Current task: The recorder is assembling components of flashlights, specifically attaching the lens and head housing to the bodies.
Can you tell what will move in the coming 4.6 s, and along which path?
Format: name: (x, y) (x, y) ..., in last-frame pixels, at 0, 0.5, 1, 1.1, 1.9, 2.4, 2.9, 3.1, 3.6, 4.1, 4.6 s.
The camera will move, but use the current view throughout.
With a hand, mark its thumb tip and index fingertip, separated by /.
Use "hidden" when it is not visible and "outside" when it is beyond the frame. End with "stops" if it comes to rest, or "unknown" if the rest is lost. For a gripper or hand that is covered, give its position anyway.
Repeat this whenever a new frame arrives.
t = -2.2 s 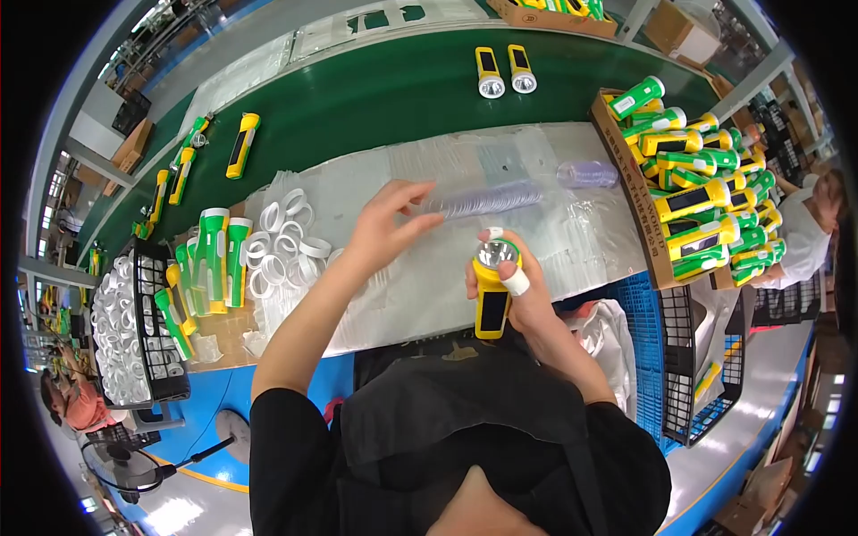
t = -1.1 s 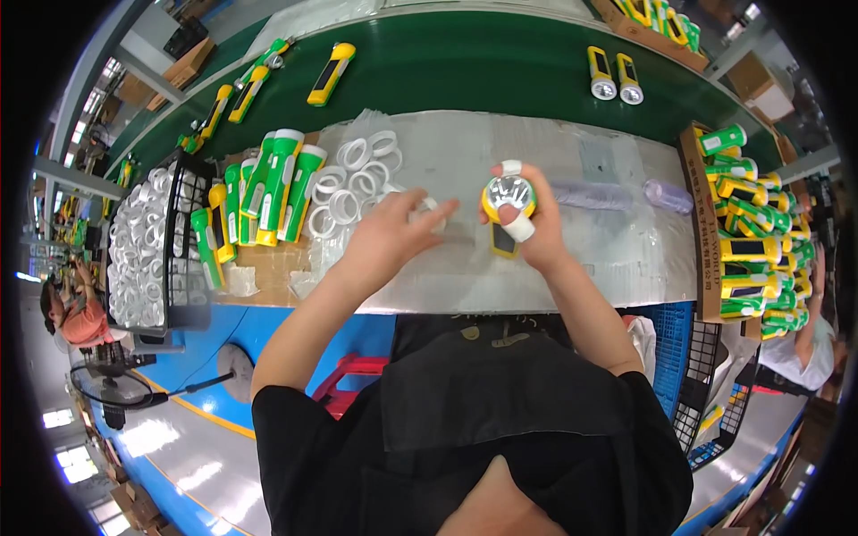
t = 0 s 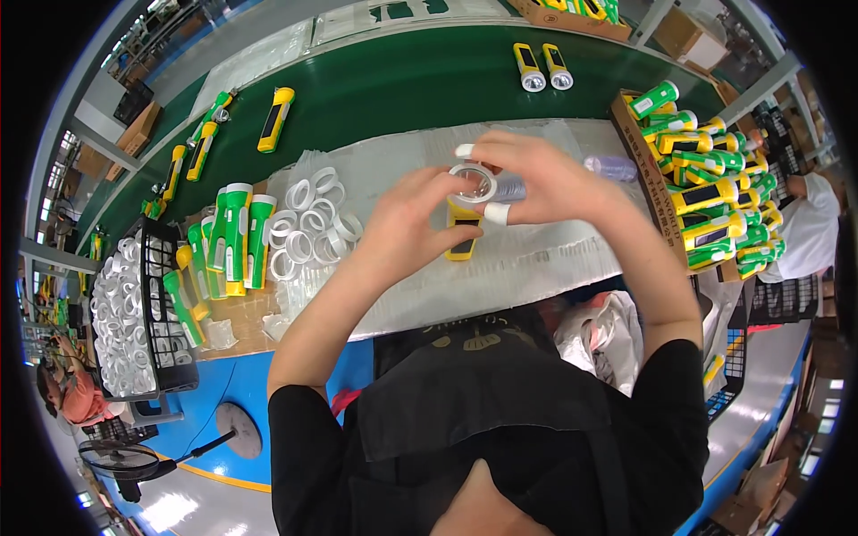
green and yellow flashlight: (464, 230) (467, 233) (462, 236) (463, 239) (447, 218) (436, 120) (495, 68) (501, 62) stops
green and yellow flashlight: (276, 119) (276, 119) (276, 119) (276, 119) (276, 119) (276, 119) (308, 99) (381, 96) (479, 286) (494, 288) (513, 268)
white plastic ring: (471, 182) (481, 191) (473, 190) (477, 194) (437, 185) (474, 114) (490, 86) (493, 73) stops
left hand: (470, 225)/(473, 184) (485, 228)/(483, 200) (483, 218)/(478, 188) (487, 220)/(483, 191) (451, 200)/(434, 188) (474, 186)/(473, 138) (319, 122)/(300, 106) (389, 126)/(369, 98) (460, 190)/(476, 179) (482, 264)/(495, 227) (470, 211)/(467, 175)
right hand: (487, 198)/(471, 163) (512, 202)/(496, 189) (492, 196)/(489, 164) (499, 209)/(481, 174) (420, 252)/(439, 206) (449, 155)/(432, 131) (525, 68)/(509, 55) (429, 106)/(431, 110) (461, 279)/(447, 259) (456, 275)/(455, 241) (501, 230)/(483, 220)

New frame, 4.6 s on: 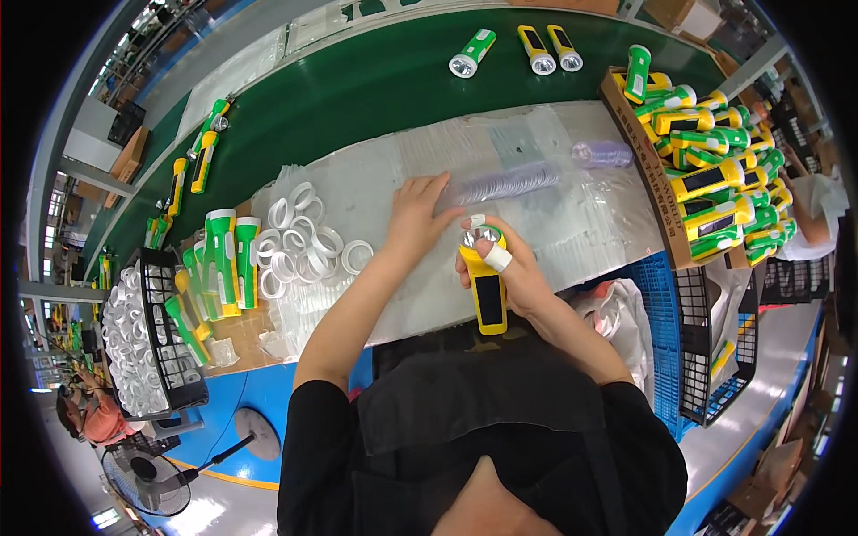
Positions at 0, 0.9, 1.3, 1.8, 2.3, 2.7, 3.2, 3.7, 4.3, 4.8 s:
green and yellow flashlight: (487, 281) (426, 264) (415, 236) (425, 244) (427, 252) (439, 245) (441, 251) (434, 252) (413, 60) (466, 45)
green and yellow flashlight: (204, 161) (204, 161) (204, 161) (204, 161) (204, 161) (204, 161) (204, 161) (204, 161) (204, 161) (246, 120)
white plastic ring: (358, 257) (361, 224) (363, 204) (409, 212) (427, 205) (448, 195) (444, 211) (474, 210) (455, 60) (485, 58)
left hand: (454, 211)/(448, 174) (394, 252)/(369, 195) (373, 230)/(353, 190) (415, 248)/(411, 212) (428, 246)/(427, 205) (461, 231)/(448, 200) (462, 228)/(452, 197) (456, 228)/(414, 149) (328, 95)/(301, 71) (272, 138)/(263, 140)
right hand: (479, 236)/(462, 223) (422, 228)/(406, 205) (401, 218)/(395, 189) (423, 226)/(398, 171) (444, 232)/(420, 170) (489, 204)/(465, 193) (445, 254)/(452, 204) (468, 234)/(466, 190) (442, 57)/(459, 49) (426, 88)/(422, 84)

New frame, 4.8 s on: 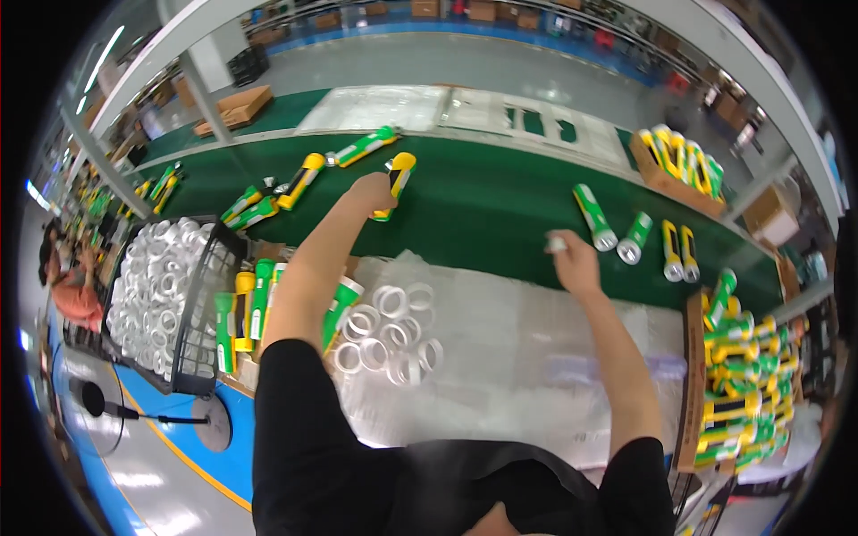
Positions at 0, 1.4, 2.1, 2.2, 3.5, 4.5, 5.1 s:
green and yellow flashlight: (394, 185) (570, 470) (522, 458) (516, 456) (540, 431) (539, 419) (532, 416)
white plastic ring: hidden hidden hidden hidden (533, 366) (553, 372) (554, 362)
left hand: (394, 205)/(384, 198) (546, 366)/(552, 336) (506, 404)/(529, 385) (508, 399)/(531, 381) (519, 396)/(533, 368) (545, 403)/(554, 383) (549, 396)/(558, 376)
right hand: (554, 244)/(551, 237) (569, 411)/(559, 387) (507, 400)/(501, 379) (508, 394)/(500, 373) (539, 385)/(551, 342) (575, 390)/(563, 371) (544, 391)/(578, 355)

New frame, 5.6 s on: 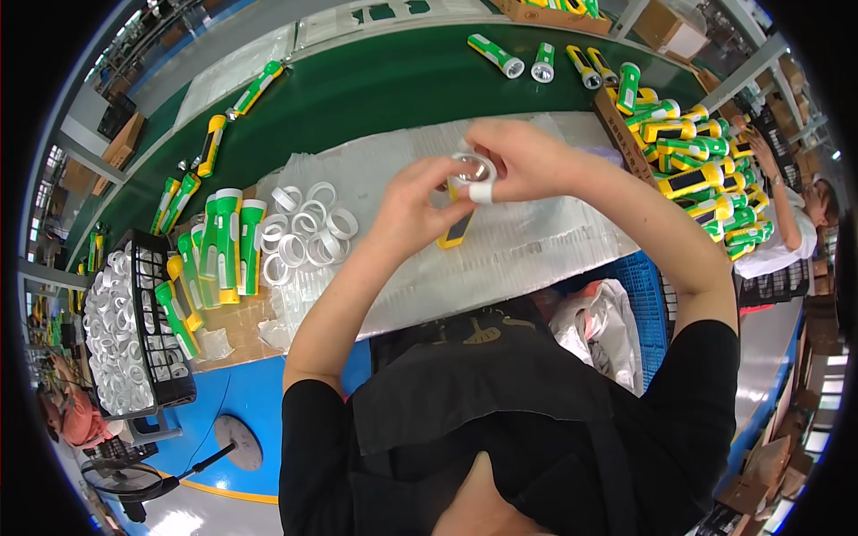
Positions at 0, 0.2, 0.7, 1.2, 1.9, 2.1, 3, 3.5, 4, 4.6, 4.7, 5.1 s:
green and yellow flashlight: (459, 214) (464, 199) (439, 124) (468, 54) (506, 54) stops
green and yellow flashlight: (257, 87) (257, 87) (257, 87) (270, 87) (471, 197) (481, 270) (522, 246) (464, 275) (448, 201) (458, 207) (459, 207) (473, 212)
white plastic ring: (471, 173) (496, 166) (454, 107) (491, 76) (526, 69) stops
white plastic ring: hidden hidden hidden hidden hidden hidden hidden (341, 225) (353, 169) (423, 162) (436, 171) (451, 181)
left hand: (473, 206)/(474, 165) (470, 229)/(449, 145) (442, 147)/(430, 116) (266, 104)/(256, 95) (418, 160)/(423, 148) (450, 181)/(472, 177) (459, 200)/(454, 167) (448, 239)/(465, 213) (361, 192)/(358, 164) (425, 195)/(420, 168) (437, 204)/(432, 174) (451, 220)/(451, 181)
right hand: (475, 192)/(476, 157) (494, 185)/(490, 158) (456, 104)/(453, 103) (485, 78)/(496, 66) (447, 187)/(441, 178) (452, 266)/(445, 245) (504, 219)/(484, 205) (448, 234)/(433, 225) (436, 182)/(426, 162) (432, 196)/(427, 165) (434, 198)/(429, 164) (467, 203)/(454, 148)

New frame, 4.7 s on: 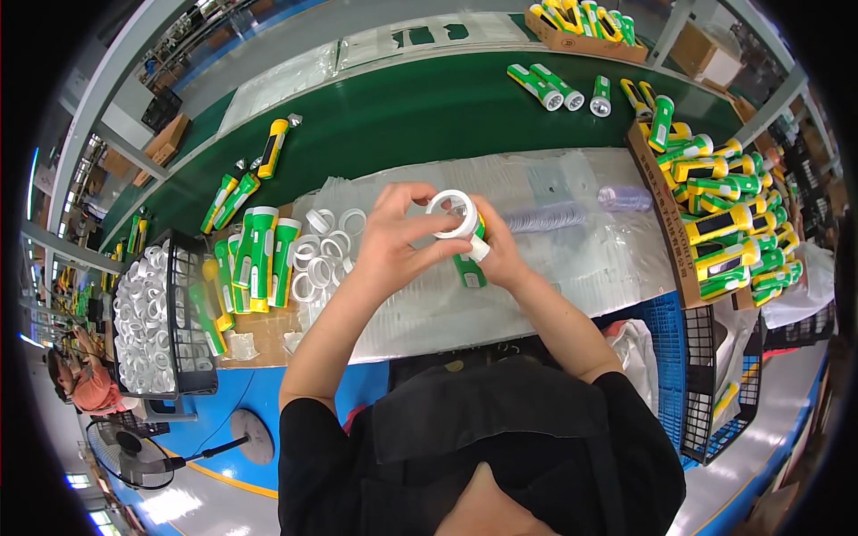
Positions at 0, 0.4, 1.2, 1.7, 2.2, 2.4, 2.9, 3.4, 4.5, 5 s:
green and yellow flashlight: (466, 255) (470, 267) (466, 271) (461, 276) (461, 282) (464, 277) (473, 285) (468, 281) (466, 287) (475, 294)
white plastic ring: (450, 214) (464, 225) (495, 224) (485, 222) (480, 218) (481, 220) (482, 223) (484, 227) hidden (500, 224)
left hand: (455, 242)/(451, 213) (468, 258)/(469, 221) (504, 254)/(501, 226) (495, 247)/(495, 218) (497, 248)/(494, 223) (496, 242)/(493, 219) (497, 240)/(500, 217) (494, 248)/(496, 224) (495, 244)/(495, 220) (514, 251)/(507, 221)
right hand: (453, 235)/(452, 199) (483, 243)/(472, 189) (517, 234)/(518, 213) (494, 245)/(504, 210) (484, 241)/(490, 210) (472, 232)/(491, 204) (488, 231)/(495, 197) (486, 249)/(495, 207) (481, 232)/(494, 200) (503, 246)/(522, 209)

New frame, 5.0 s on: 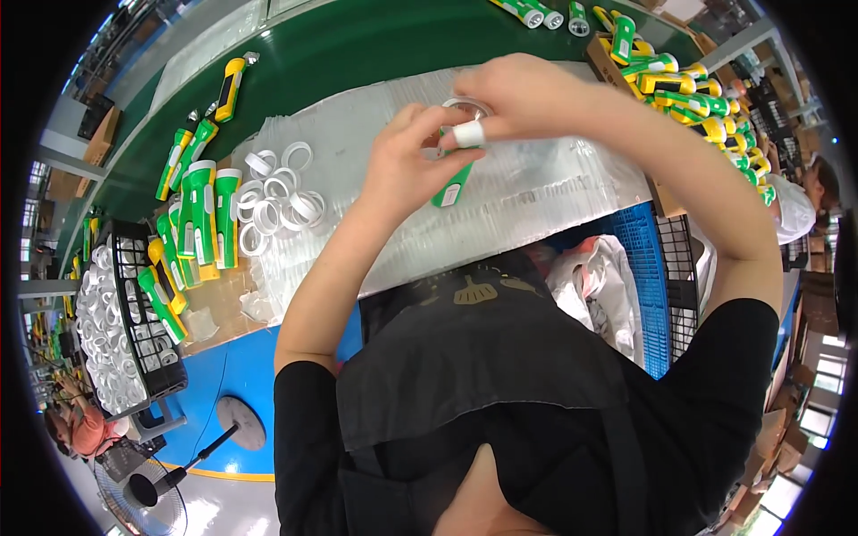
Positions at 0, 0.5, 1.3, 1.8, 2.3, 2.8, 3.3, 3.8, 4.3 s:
green and yellow flashlight: (453, 174) (450, 170) (455, 167) (426, 146) (413, 178) (407, 184) (430, 136) (434, 149) (420, 144)
white plastic ring: (464, 115) (458, 114) (466, 110) (411, 106) (379, 103) (373, 121) (401, 77) (436, 110) (414, 115)
left hand: (479, 152)/(469, 119) (471, 148)/(463, 114) (472, 145)/(470, 116) (423, 135)/(403, 108) (365, 128)/(379, 112) (358, 132)/(394, 126) (355, 70)/(385, 61) (407, 110)/(418, 77) (446, 145)/(442, 55)
right hand: (467, 146)/(483, 108) (463, 128)/(480, 93) (466, 135)/(466, 99) (405, 183)/(425, 162) (419, 231)/(404, 206) (407, 264)/(405, 242) (451, 152)/(412, 164) (408, 186)/(410, 168) (419, 200)/(397, 178)

